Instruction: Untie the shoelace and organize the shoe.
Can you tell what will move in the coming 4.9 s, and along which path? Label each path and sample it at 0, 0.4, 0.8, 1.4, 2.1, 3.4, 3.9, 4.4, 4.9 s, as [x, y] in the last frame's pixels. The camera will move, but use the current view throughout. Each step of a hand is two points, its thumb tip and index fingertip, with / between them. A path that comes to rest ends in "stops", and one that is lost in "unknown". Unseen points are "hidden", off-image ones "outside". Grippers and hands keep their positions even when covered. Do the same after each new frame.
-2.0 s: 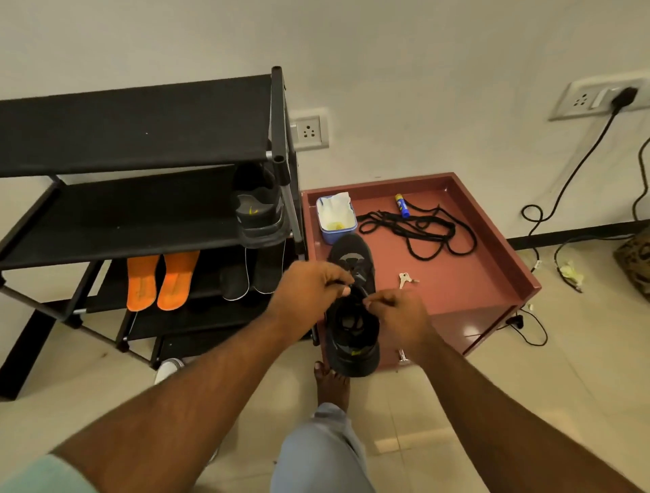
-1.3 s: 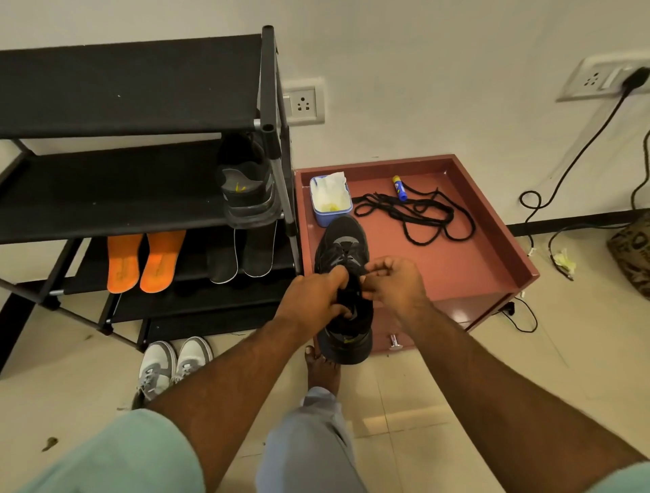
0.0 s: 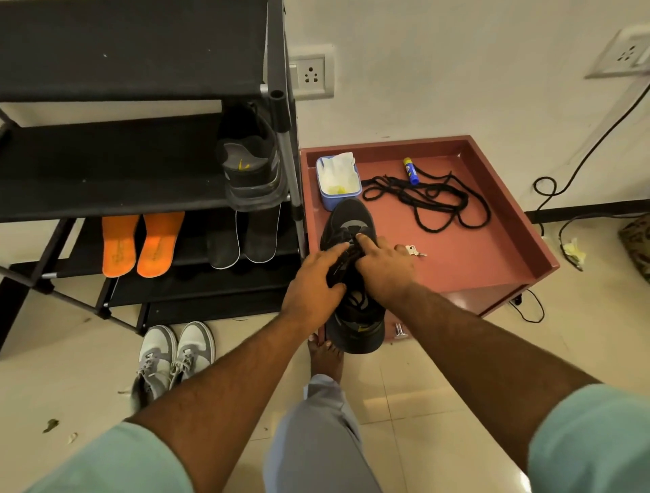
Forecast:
black sneaker: [352, 280] [351, 276] [354, 276] [352, 274] [351, 274] [115, 400] [136, 203] [165, 162] [179, 162]
left hand: [342, 285]/[345, 243] [344, 287]/[349, 281] [350, 287]/[349, 293] [346, 280]/[349, 272] [336, 276]/[341, 273] [54, 419]/[112, 357] [105, 191]/[124, 185] [125, 141]/[148, 147] [140, 151]/[163, 158]
right hand: [362, 280]/[354, 262] [358, 267]/[358, 266] [365, 264]/[358, 244] [356, 272]/[362, 267] [357, 260]/[360, 263] [143, 341]/[146, 348] [146, 143]/[141, 142] [170, 102]/[186, 100] [185, 118]/[199, 125]

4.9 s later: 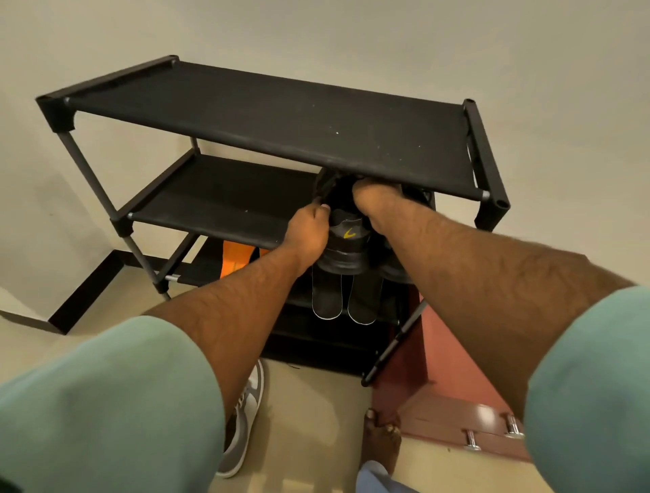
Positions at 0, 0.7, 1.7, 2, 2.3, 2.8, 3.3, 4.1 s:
white and grey sneaker: [242, 419] [242, 419] [236, 403] [241, 421] [279, 420] [476, 456] [506, 409] [495, 389]
left hand: [324, 207]/[336, 216] [240, 389]/[235, 339] [224, 416]/[222, 422] [229, 419]/[223, 429] [270, 422]/[268, 407] [475, 427]/[476, 380] [522, 410]/[505, 342] [463, 358]/[442, 314]
right hand: [359, 187]/[360, 192] [274, 358]/[276, 334] [231, 415]/[242, 405] [253, 407]/[254, 400] [299, 413]/[303, 415] [542, 426]/[537, 428] [549, 395]/[551, 399] [539, 352]/[548, 349]

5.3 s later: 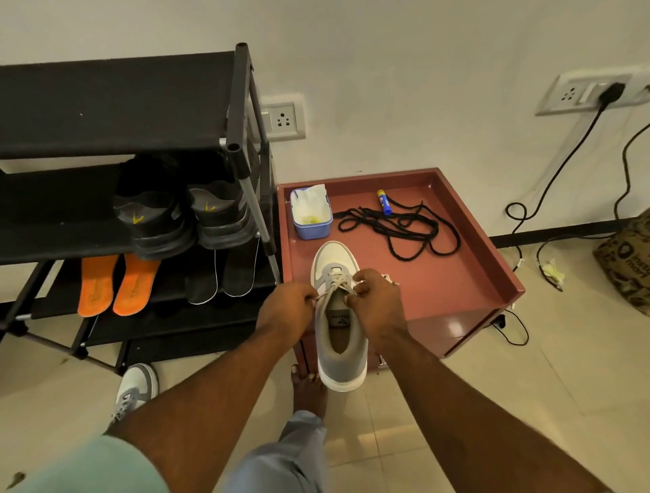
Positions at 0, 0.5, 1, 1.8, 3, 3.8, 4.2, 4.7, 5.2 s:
left hand: [312, 296]/[320, 300] [337, 296]/[327, 275] [330, 294]/[325, 275] [327, 281]/[334, 273] [328, 278]/[332, 277] [329, 273]/[332, 276] [329, 285]/[331, 292] [301, 292]/[294, 302] [312, 299]/[309, 317]
right hand: [347, 296]/[353, 276] [358, 290]/[351, 292] [379, 297]/[372, 302] [344, 281]/[338, 276] [344, 279]/[341, 280] [345, 280]/[343, 282] [352, 292]/[348, 295] [379, 290]/[378, 291] [370, 303]/[368, 298]

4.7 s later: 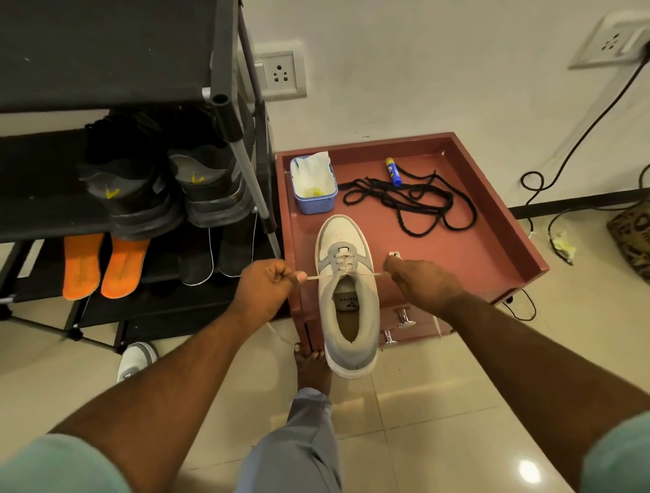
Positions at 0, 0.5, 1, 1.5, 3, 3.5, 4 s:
white and grey sneaker: [347, 295] [348, 297] [348, 299] [359, 340] [355, 300] stops
left hand: [305, 274]/[298, 284] [319, 282]/[315, 302] [336, 239]/[345, 242] [382, 140]/[386, 216] [336, 262]/[337, 249] [336, 276]/[329, 280] [257, 290]/[240, 307]
right hand: [391, 271]/[389, 271] [382, 285]/[379, 280] [369, 262]/[362, 277] [366, 171]/[361, 208] [381, 153]/[394, 112] [378, 276]/[372, 282] [413, 277]/[408, 279]

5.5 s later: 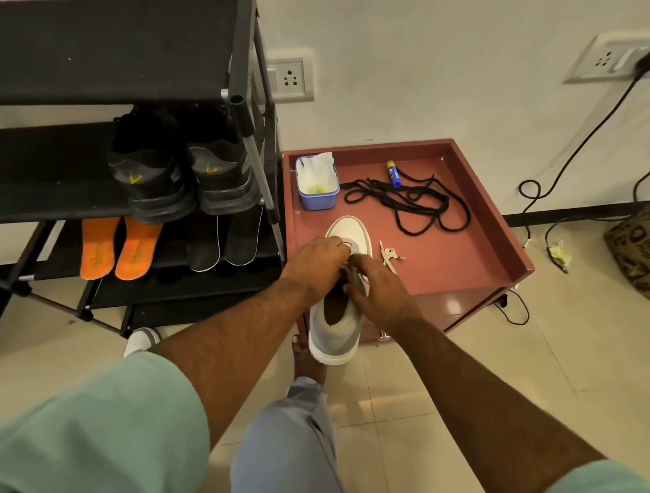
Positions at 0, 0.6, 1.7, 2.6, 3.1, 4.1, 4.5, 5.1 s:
white and grey sneaker: [339, 292] [341, 293] [342, 310] [341, 303] [340, 303] [339, 295] stops
left hand: [345, 262]/[350, 253] [347, 263]/[336, 265] [321, 213]/[343, 209] [317, 290]/[318, 271] [330, 243]/[339, 244] [335, 303]/[343, 294] [345, 326]/[343, 301] [330, 296]/[321, 272]
right hand: [347, 282]/[346, 259] [349, 285]/[362, 265] [345, 218]/[325, 206] [330, 236]/[338, 240] [360, 259]/[359, 264] [352, 288]/[354, 267] [354, 295]/[358, 277] [343, 287]/[360, 265]

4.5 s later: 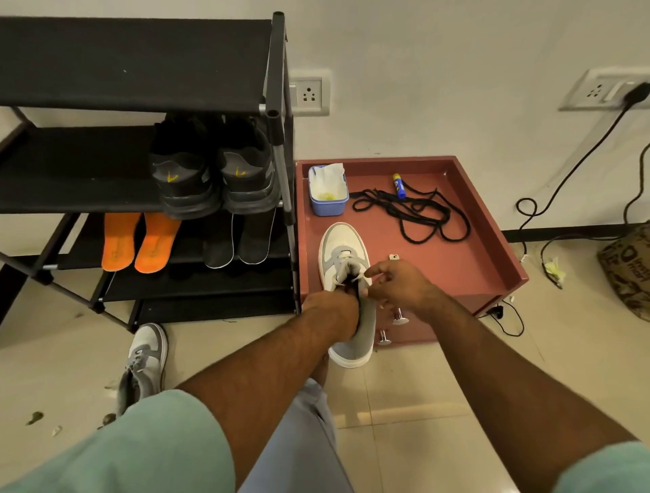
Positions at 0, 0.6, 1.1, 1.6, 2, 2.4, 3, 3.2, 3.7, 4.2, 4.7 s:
white and grey sneaker: [347, 293] [346, 294] [346, 294] [327, 323] [76, 388] [37, 249] [103, 174] [97, 173] [101, 168] [101, 168] hidden
left hand: [352, 322]/[350, 300] [339, 294]/[332, 271] [338, 294]/[342, 287] [296, 302]/[292, 331] outside outside [53, 140]/[74, 143] [44, 136]/[73, 145] [41, 336]/[40, 312] [78, 394]/[85, 384] [122, 387]/[126, 391]
right hand: [362, 293]/[365, 278] [351, 287]/[367, 268] [356, 291]/[356, 287] [347, 299]/[348, 310] [68, 362]/[91, 360] [34, 204]/[64, 210] [93, 123]/[110, 132] [83, 121]/[105, 132] [20, 301]/[41, 294] [112, 365]/[118, 366] [136, 390]/[131, 369]

